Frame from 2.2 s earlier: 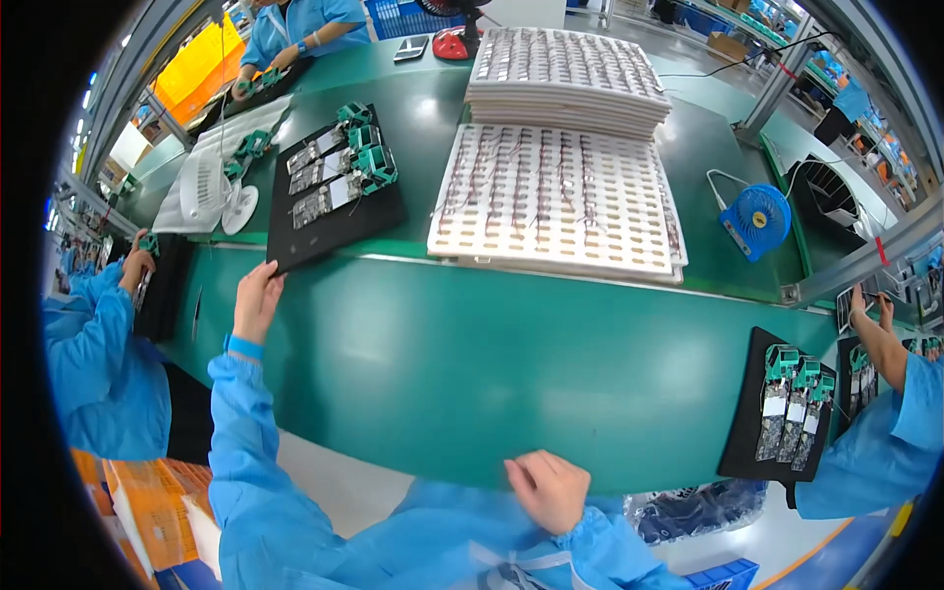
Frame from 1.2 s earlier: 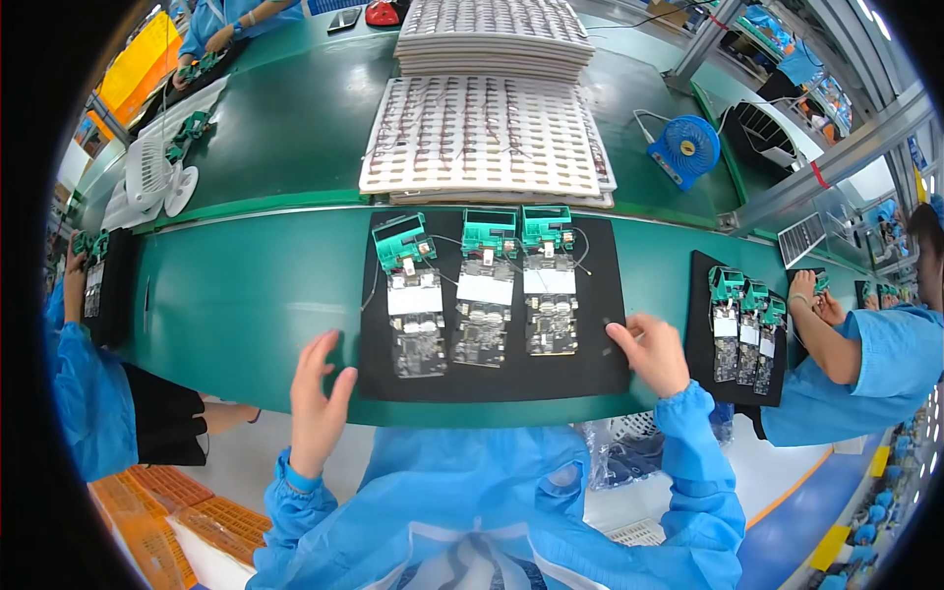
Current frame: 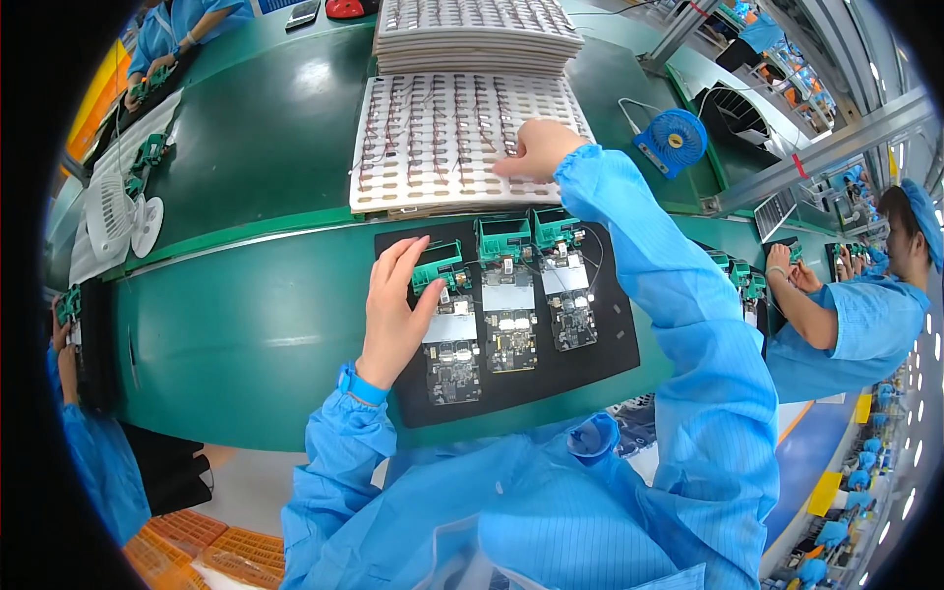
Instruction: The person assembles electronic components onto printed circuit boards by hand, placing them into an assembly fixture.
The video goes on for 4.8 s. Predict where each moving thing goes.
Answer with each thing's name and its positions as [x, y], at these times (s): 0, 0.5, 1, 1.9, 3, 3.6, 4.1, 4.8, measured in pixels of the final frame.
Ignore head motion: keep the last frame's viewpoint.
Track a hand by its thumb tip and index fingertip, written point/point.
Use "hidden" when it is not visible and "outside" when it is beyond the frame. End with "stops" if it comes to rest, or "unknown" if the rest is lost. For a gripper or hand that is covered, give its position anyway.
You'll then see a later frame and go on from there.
small wired speaker component: hidden hidden hidden [524, 135] [538, 246] [536, 243] stops
left hand: [437, 284]/[426, 241] [373, 220]/[352, 190] [375, 221]/[363, 191] [366, 213]/[363, 188] [525, 238]/[526, 229] [523, 238]/[524, 229] [521, 237]/[525, 228] [521, 245]/[536, 232]
right hand: [498, 166]/[527, 160] [521, 163]/[522, 154] [518, 163]/[507, 156] [534, 129]/[533, 128] [551, 263]/[553, 256] [547, 259]/[550, 251] [546, 257]/[550, 255] [561, 269]/[564, 262]

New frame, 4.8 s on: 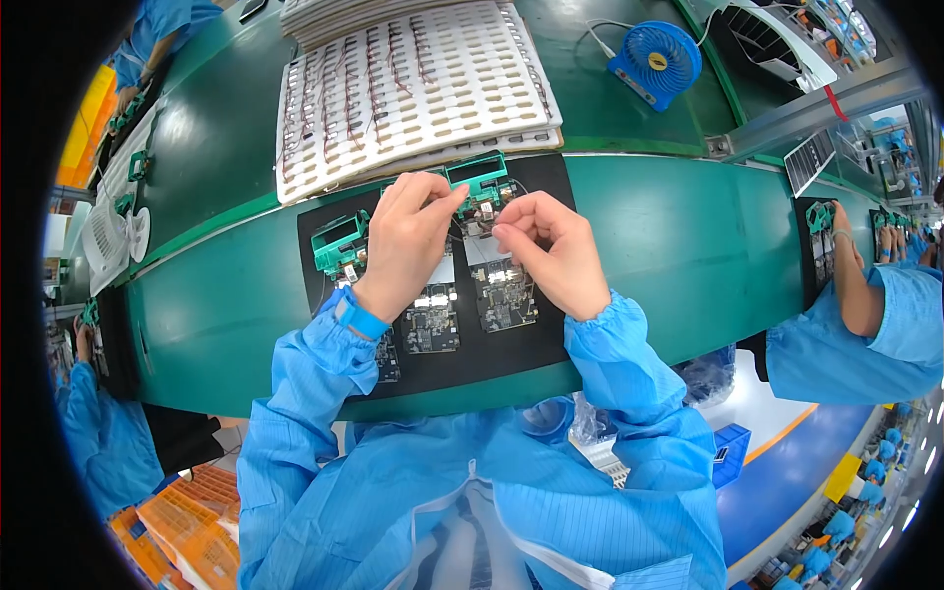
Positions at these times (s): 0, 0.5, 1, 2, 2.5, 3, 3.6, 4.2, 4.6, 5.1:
small wired speaker component: hidden hidden [456, 239] [387, 316] [392, 220] [397, 220] stops
small wired speaker component: hidden hidden hidden hidden hidden hidden hidden [339, 297] [333, 258] [333, 257]
left hand: [452, 207]/[466, 190] [450, 212]/[466, 190] [449, 248]/[469, 212] [372, 313]/[392, 306] [383, 226]/[391, 209] [390, 220]/[388, 214] [357, 251]/[388, 210] [329, 303]/[339, 285] [324, 263]/[324, 250] [327, 282]/[331, 256]
right hand: [499, 232]/[503, 223] [501, 231]/[499, 222] [503, 246]/[494, 236] [423, 312]/[420, 303] [408, 268]/[406, 261] [410, 260]/[408, 251] [412, 275]/[412, 269] [361, 292]/[361, 285] [352, 280]/[356, 278] [400, 246]/[394, 238]

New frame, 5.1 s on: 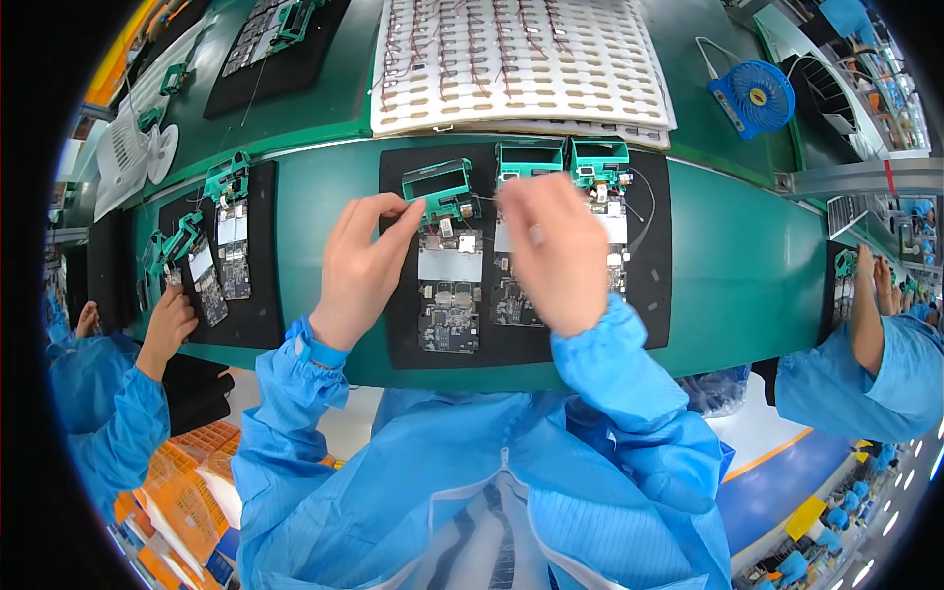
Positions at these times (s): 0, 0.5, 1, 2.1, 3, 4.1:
black tray with three circuit boards: [524, 254] [524, 254] [524, 254] [524, 254] [524, 254] [518, 229]
left hand: [406, 231]/[422, 203] [400, 230]/[423, 202] [397, 228]/[417, 204] [397, 202]/[405, 191] [476, 256]/[488, 249] [344, 235]/[349, 214]
right hand: [514, 208]/[512, 199] [582, 177]/[587, 178] [547, 173]/[554, 177] [592, 175]/[598, 180] [598, 168]/[608, 168] [641, 379]/[644, 375]

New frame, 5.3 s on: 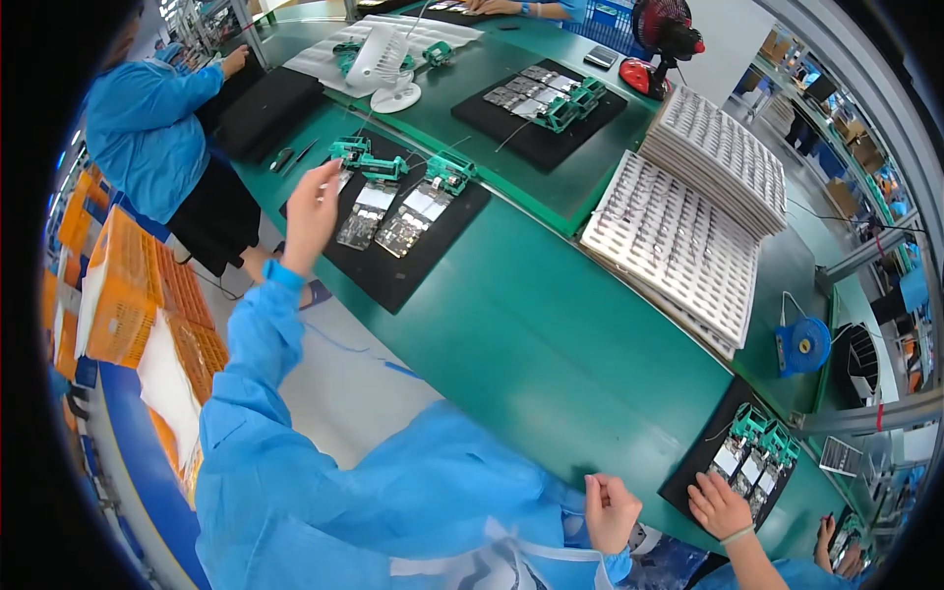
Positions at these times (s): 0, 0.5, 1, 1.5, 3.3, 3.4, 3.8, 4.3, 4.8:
black tray with three circuit boards: [389, 215] [373, 247] [494, 354] [573, 373] [588, 375] stops
small wired speaker component: hidden hidden hidden hidden [674, 233] [673, 233] [667, 228] [699, 257] [664, 369]
small wired speaker component: hidden hidden hidden hidden hidden hidden hidden [709, 248] [645, 379]
left hand: [334, 179]/[337, 162] [286, 206]/[287, 201] [382, 310]/[385, 290] [559, 348]/[600, 320] [555, 327]/[579, 288] [557, 326]/[581, 286] [593, 278]/[616, 254] [606, 266]/[629, 246] [659, 365]/[667, 363]
right hand: [590, 481]/[592, 484] [505, 400]/[519, 366] [583, 427]/[610, 400] [668, 430]/[681, 417] [684, 243]/[687, 244] [682, 244]/[685, 245] [680, 246]/[681, 245] [709, 278]/[701, 275] [659, 394]/[649, 389]

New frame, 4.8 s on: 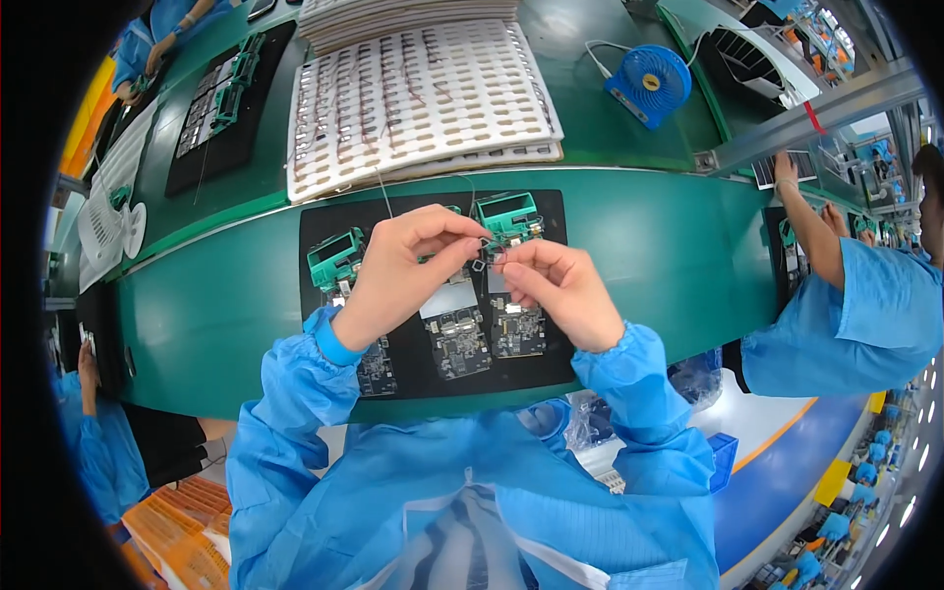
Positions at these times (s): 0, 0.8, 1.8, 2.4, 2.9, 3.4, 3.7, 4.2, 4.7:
small wired speaker component: [478, 265] hidden hidden hidden hidden [440, 275] [416, 249] stops
left hand: [471, 245]/[481, 235] [488, 239]/[488, 232] [484, 244]/[487, 234] [481, 236]/[484, 227] [465, 262]/[492, 227] [428, 281]/[442, 264] [403, 252]/[409, 235] [404, 270]/[417, 242] [401, 272]/[418, 241]
right hand: [506, 270]/[495, 270] [512, 283]/[510, 278] [512, 275]/[512, 270] [516, 267]/[512, 264] [519, 287]/[517, 287] [467, 287]/[464, 283] [433, 274]/[438, 272] [438, 276]/[447, 273] [462, 102]/[473, 95]

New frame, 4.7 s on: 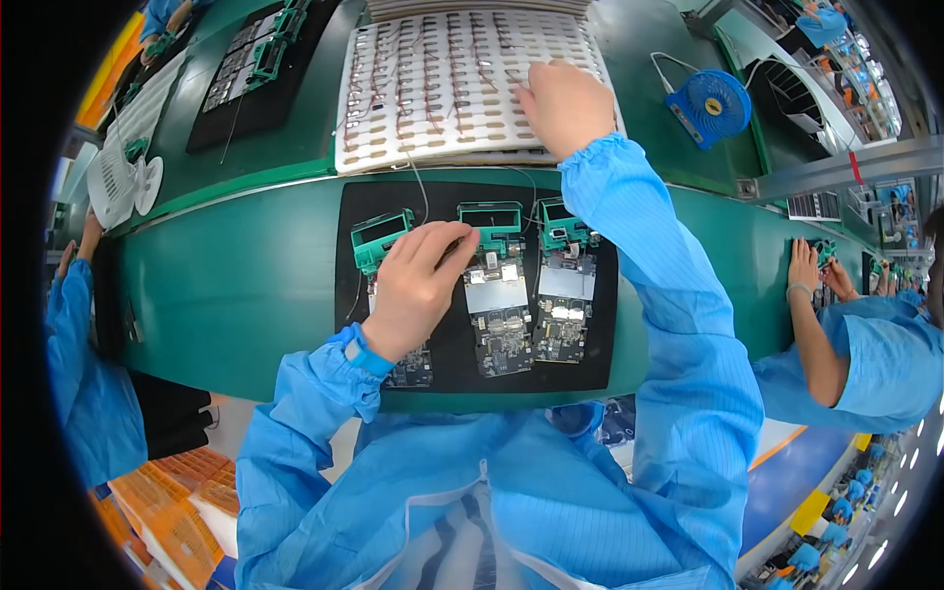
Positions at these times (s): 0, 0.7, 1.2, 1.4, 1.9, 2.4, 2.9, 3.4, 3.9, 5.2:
small wired speaker component: hidden [443, 289] [366, 264] [364, 263] [372, 258] [369, 257] stops
left hand: [449, 263]/[473, 234] [415, 306]/[414, 252] [359, 266]/[363, 252] [354, 266]/[356, 256] [366, 276]/[369, 259] [350, 285]/[369, 254] [343, 285]/[366, 256] [342, 277]/[358, 260] [343, 269]/[353, 258] [381, 337]/[387, 338]
right hand: [526, 95]/[537, 90] [457, 290]/[455, 290] [408, 287]/[411, 285] [399, 286]/[402, 282] [404, 293]/[408, 290] [561, 242]/[564, 244] [581, 224]/[589, 231] [466, 244]/[475, 248] [521, 228]/[530, 233] [585, 235]/[591, 239]

